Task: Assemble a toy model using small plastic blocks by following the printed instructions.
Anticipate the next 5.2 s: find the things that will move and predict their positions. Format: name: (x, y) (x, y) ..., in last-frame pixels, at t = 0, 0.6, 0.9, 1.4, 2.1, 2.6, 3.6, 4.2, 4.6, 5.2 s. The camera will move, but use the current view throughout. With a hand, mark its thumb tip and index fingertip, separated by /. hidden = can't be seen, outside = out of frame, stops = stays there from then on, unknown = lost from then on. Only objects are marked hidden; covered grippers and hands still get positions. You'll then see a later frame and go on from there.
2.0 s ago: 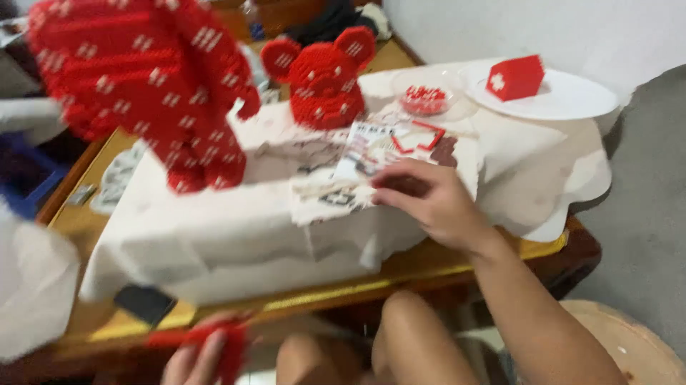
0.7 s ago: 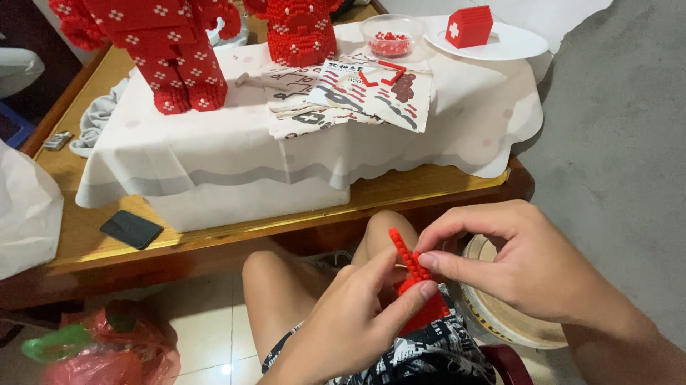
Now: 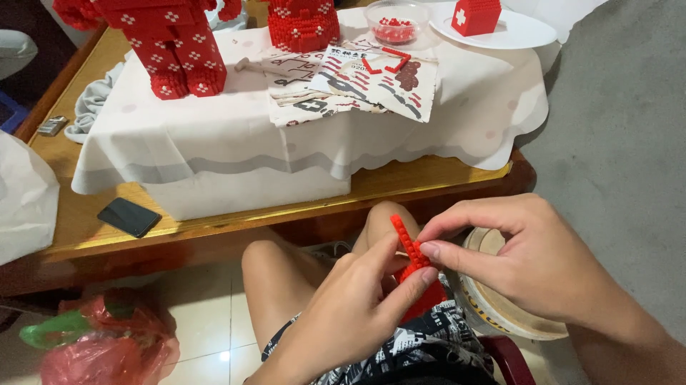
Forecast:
red pistol-shaped block assembly: (419, 273) (419, 275) (420, 276) (421, 277) (423, 280) (425, 279) (428, 283) (431, 287) stops
tiny red block: (418, 245) (417, 247) (418, 246) (419, 247) (421, 250) (422, 250) (428, 253) (433, 259) stops
left hand: (432, 272)/(416, 273) (429, 277)/(415, 277) (432, 278)/(417, 276) (432, 277)/(414, 277) (435, 282)/(421, 276) (437, 281)/(427, 275) (442, 290)/(433, 276) (445, 298)/(439, 283) (446, 295)/(447, 269) (446, 295)/(445, 276)
right hand: (426, 250)/(420, 246) (425, 251)/(420, 250) (427, 253)/(420, 249) (427, 250)/(422, 252) (430, 255)/(425, 254) (429, 253)/(424, 252) (435, 259)/(427, 252) (439, 269)/(436, 262) (442, 264)/(438, 261) (444, 265)/(440, 260)

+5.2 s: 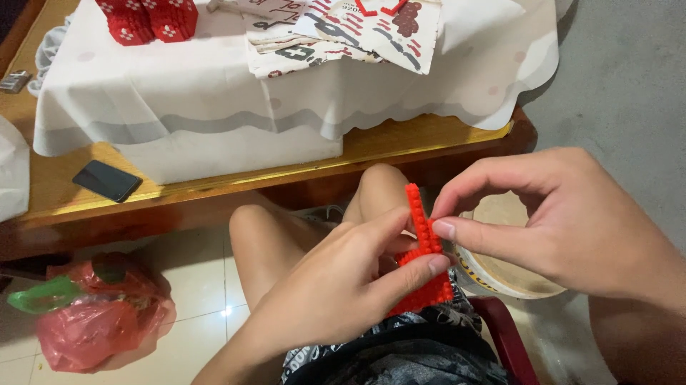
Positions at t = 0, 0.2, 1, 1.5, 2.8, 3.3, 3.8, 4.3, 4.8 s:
right hand: (441, 230)/(436, 225) (443, 227)/(436, 225) (447, 230)/(439, 230) (446, 231)/(441, 230) (449, 234)/(445, 233) (447, 234)/(445, 236) stops

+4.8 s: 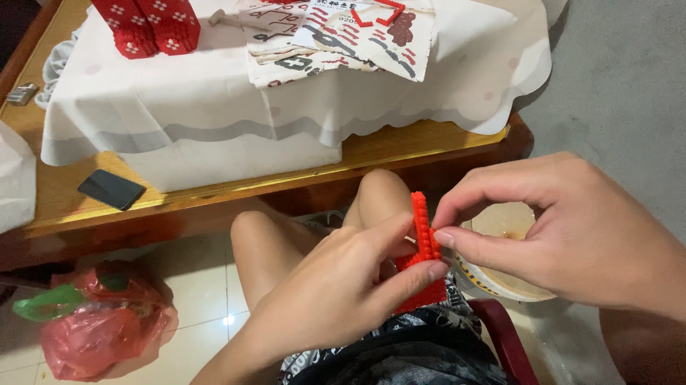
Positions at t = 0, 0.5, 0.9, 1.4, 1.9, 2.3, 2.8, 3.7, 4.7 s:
red pistol-shaped block assembly: (429, 259) (429, 262) (426, 264) (423, 276) (424, 270) (429, 263) (448, 276) (462, 266) (463, 265)
left hand: (441, 269)/(432, 250) (441, 272)/(450, 249) (439, 274)/(446, 261) (433, 251)/(428, 258) (431, 257)/(425, 255) (431, 276)/(441, 246) (432, 291)/(426, 266) (455, 274)/(447, 252) (453, 272)/(448, 255)
right hand: (443, 238)/(439, 240) (441, 238)/(438, 240) (436, 231)/(429, 236) (429, 237)/(424, 240) (436, 245)/(433, 246) (451, 286)/(439, 248) (457, 287)/(450, 264) (458, 276)/(448, 257) (461, 273)/(456, 256)

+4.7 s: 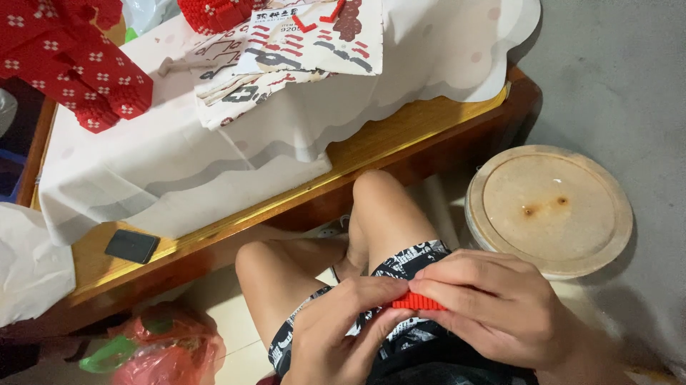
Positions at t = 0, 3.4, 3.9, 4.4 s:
red pistol-shaped block assembly: (421, 302) (364, 193) (372, 188) (336, 49)
right hand: (421, 310)/(415, 290) (353, 198)/(341, 192) (364, 188)/(352, 191) (318, 74)/(298, 48)

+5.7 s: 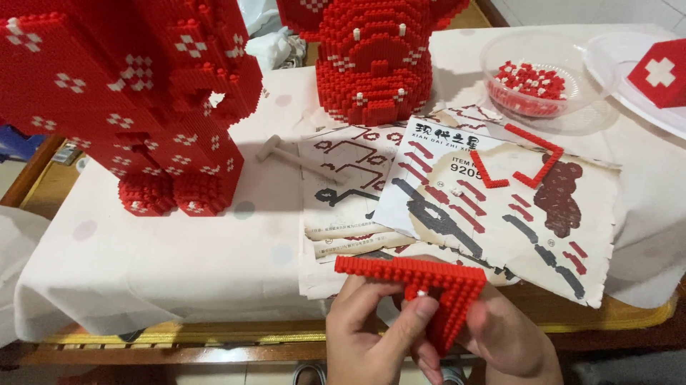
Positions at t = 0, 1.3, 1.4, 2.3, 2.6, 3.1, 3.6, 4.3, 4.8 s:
red pistol-shaped block assembly: (437, 287) (564, 282) (682, 250) outside outside outside (674, 273) (664, 257) (648, 257)
red U-shaped block strip: (554, 151) (554, 151) (554, 151) (511, 129) outside (615, 271) (585, 257) (541, 243) (527, 234)
left hand: (432, 302)/(425, 299) (408, 309)/(425, 302) (405, 303)/(426, 293) (524, 162)/(528, 147) outside (621, 260)/(573, 235) (621, 278)/(547, 220) (519, 243)/(489, 243) (505, 242)/(477, 235)
right hand: (480, 312)/(401, 317) (527, 278)/(544, 255) (670, 270)/(616, 268) outside outside outside/(654, 250) (681, 262)/(622, 256) outside/(625, 239) (674, 259)/(610, 241)

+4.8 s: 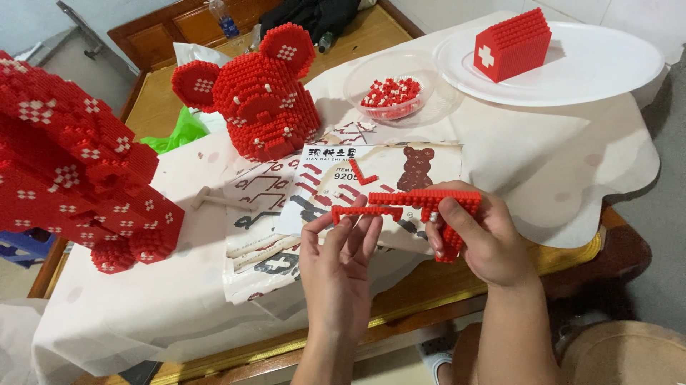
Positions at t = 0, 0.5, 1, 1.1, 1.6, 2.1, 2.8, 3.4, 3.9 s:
red pistol-shaped block assembly: (439, 204) (446, 201) (427, 216) (425, 217) (421, 218) (417, 221) (419, 242) (420, 236) (422, 230)
red U-shaped block strip: (367, 211) (340, 265) (355, 242) (359, 241) (366, 240) (368, 242) (371, 258) (374, 256) (374, 249)
left hand: (346, 220)/(332, 220) (368, 248)/(367, 219) (363, 247)/(352, 247) (364, 243)/(357, 250) (367, 249)/(349, 222) (363, 248)/(346, 225) (365, 260)/(365, 256) (368, 253)/(366, 244) (366, 254)/(367, 204)
right hand: (445, 201)/(422, 200) (453, 202)/(426, 198) (429, 214)/(415, 210) (425, 213)/(411, 214) (420, 216)/(408, 220) (415, 221)/(402, 228) (412, 248)/(390, 267) (412, 245)/(403, 268) (414, 237)/(404, 264)

